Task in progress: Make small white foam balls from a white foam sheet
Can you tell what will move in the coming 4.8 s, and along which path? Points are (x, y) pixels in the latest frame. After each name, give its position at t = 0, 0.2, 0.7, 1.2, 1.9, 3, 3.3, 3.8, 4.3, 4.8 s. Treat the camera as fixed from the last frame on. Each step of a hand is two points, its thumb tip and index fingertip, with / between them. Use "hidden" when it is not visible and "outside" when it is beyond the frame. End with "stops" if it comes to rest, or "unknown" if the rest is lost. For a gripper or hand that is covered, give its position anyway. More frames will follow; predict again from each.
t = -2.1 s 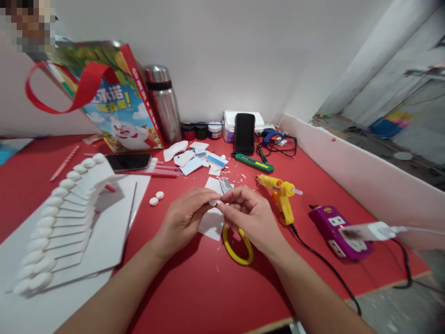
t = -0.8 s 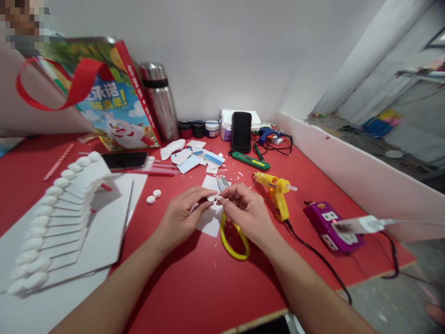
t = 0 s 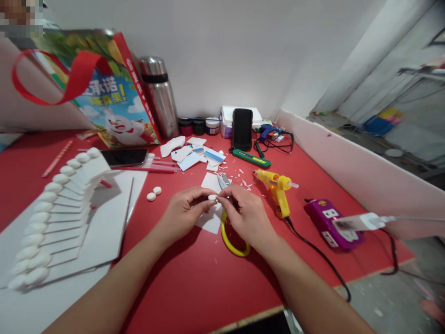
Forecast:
small white foam ball: (213, 198) (214, 198) (212, 198) (208, 191) (197, 182) (192, 177) (192, 176) (191, 175) (193, 176) (198, 182)
yellow hot glue gun: (277, 187) (277, 187) (277, 187) (277, 187) (268, 177) (234, 183) (234, 184) (237, 183) (243, 181) (292, 182)
left hand: (214, 201)/(217, 200) (214, 201)/(217, 200) (215, 201)/(215, 198) (212, 196)/(213, 191) (202, 185)/(200, 182) (195, 178)/(193, 177) (195, 177)/(194, 177) (194, 178)/(193, 177) (196, 179)/(195, 180) (202, 185)/(201, 182)
right hand: (222, 198)/(220, 203) (221, 198)/(220, 203) (226, 203)/(225, 206) (274, 197)/(287, 202) (252, 182)/(249, 193) (222, 189)/(229, 210) (221, 191)/(229, 214) (224, 189)/(231, 209) (229, 184)/(231, 202) (276, 184)/(280, 192)

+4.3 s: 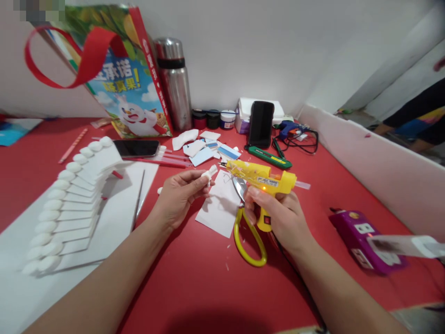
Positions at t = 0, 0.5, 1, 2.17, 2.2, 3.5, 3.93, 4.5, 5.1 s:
small white foam ball: (207, 174) (213, 181) (214, 184) (220, 189) stops
yellow hot glue gun: (265, 185) (321, 188) (308, 194) stops
left hand: (211, 178)/(209, 178) (216, 185)/(215, 181) (219, 187)/(217, 183) (226, 195)/(224, 188) (226, 195)/(223, 188) (224, 190)/(219, 187) (225, 190)/(219, 187) stops
right hand: (250, 187)/(250, 207) (301, 189)/(304, 199) (306, 213)/(315, 214) (230, 186)/(232, 188) (230, 187)/(232, 188) (235, 182)/(228, 184) (229, 185)/(232, 186) (228, 191)/(227, 192) (226, 192)/(224, 193)

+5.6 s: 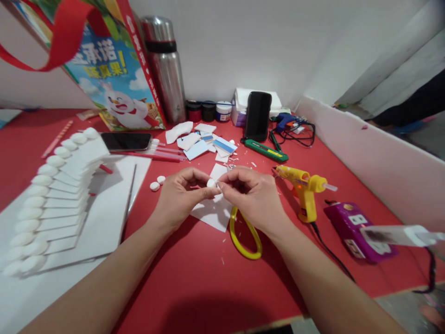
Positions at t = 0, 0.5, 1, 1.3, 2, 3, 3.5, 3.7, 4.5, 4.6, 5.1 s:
left hand: (221, 191)/(212, 184) (220, 191)/(207, 183) (221, 193)/(209, 186) (217, 186)/(208, 184) (215, 184)/(208, 184) (219, 187)/(219, 180) stops
right hand: (221, 185)/(219, 187) (222, 186)/(214, 188) (226, 192)/(215, 194) (223, 192)/(213, 190) (223, 192)/(212, 190) (218, 181)/(225, 184) stops

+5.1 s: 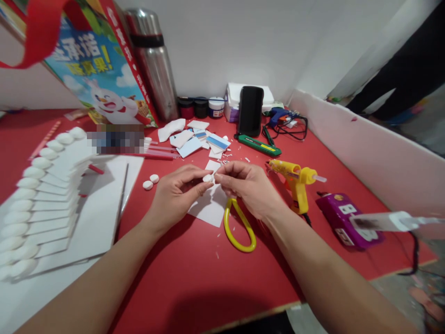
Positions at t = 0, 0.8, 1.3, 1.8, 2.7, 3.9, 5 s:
left hand: (211, 183)/(213, 175) (213, 185)/(216, 179) (213, 188)/(203, 186) (212, 186)/(204, 184) (213, 186)/(209, 181) (212, 183)/(209, 180) (215, 189)/(213, 183)
right hand: (214, 175)/(219, 177) (213, 173)/(219, 179) (214, 175)/(219, 182) (214, 183)/(212, 188) (217, 182)/(215, 187) (242, 217)/(249, 197) (225, 234)/(236, 203)

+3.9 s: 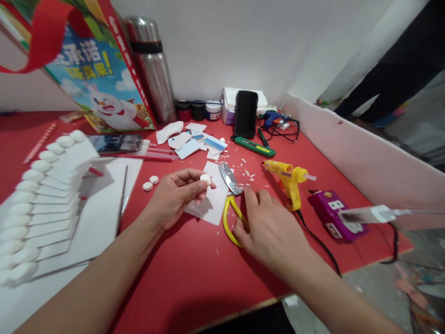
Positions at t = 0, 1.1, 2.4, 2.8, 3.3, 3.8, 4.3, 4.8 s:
small white foam ball: (206, 178) (208, 181) (208, 178) (207, 177) (208, 178) (213, 181) (214, 181) (217, 183)
scissors with yellow and red handles: (238, 201) (236, 216) (255, 205) (261, 207) (239, 215) (235, 213) (233, 214) (235, 218)
left hand: (211, 183)/(208, 180) (214, 188)/(212, 183) (212, 183)/(211, 175) (208, 180)/(210, 172) (210, 184)/(208, 178) (213, 186)/(211, 180) (212, 186)/(210, 182) (215, 189)/(212, 184)
right hand: (240, 215)/(245, 196) (224, 231)/(234, 202) (239, 208)/(245, 199) (241, 216)/(251, 195) (216, 244)/(239, 198) (216, 233)/(233, 196) (216, 226)/(231, 206) (222, 223)/(234, 200)

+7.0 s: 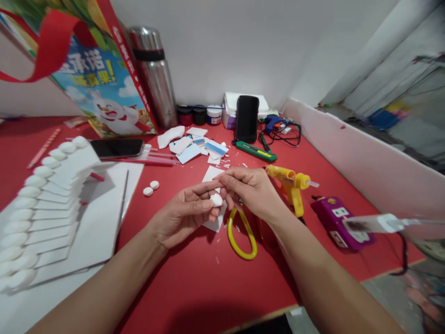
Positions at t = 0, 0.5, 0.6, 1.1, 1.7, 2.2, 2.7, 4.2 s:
small white foam ball: (216, 199) (208, 183) (207, 182) (211, 186) (207, 182) (207, 183) (209, 185) (211, 188)
scissors with yellow and red handles: (242, 216) (242, 216) (242, 216) (242, 216) (242, 216) (242, 216) (247, 206) (235, 221)
left hand: (214, 204)/(225, 184) (207, 186)/(208, 178) (206, 185)/(208, 176) (211, 184)/(211, 185) (206, 184)/(208, 181) (205, 186)/(206, 180) (209, 191)/(209, 181) (211, 195)/(212, 187)
right hand: (219, 177)/(217, 187) (244, 158)/(241, 163) (236, 166)/(232, 157) (208, 191)/(212, 185) (245, 181)/(245, 188) (264, 196)/(279, 221) (254, 223)/(256, 213) (215, 243)/(236, 205)

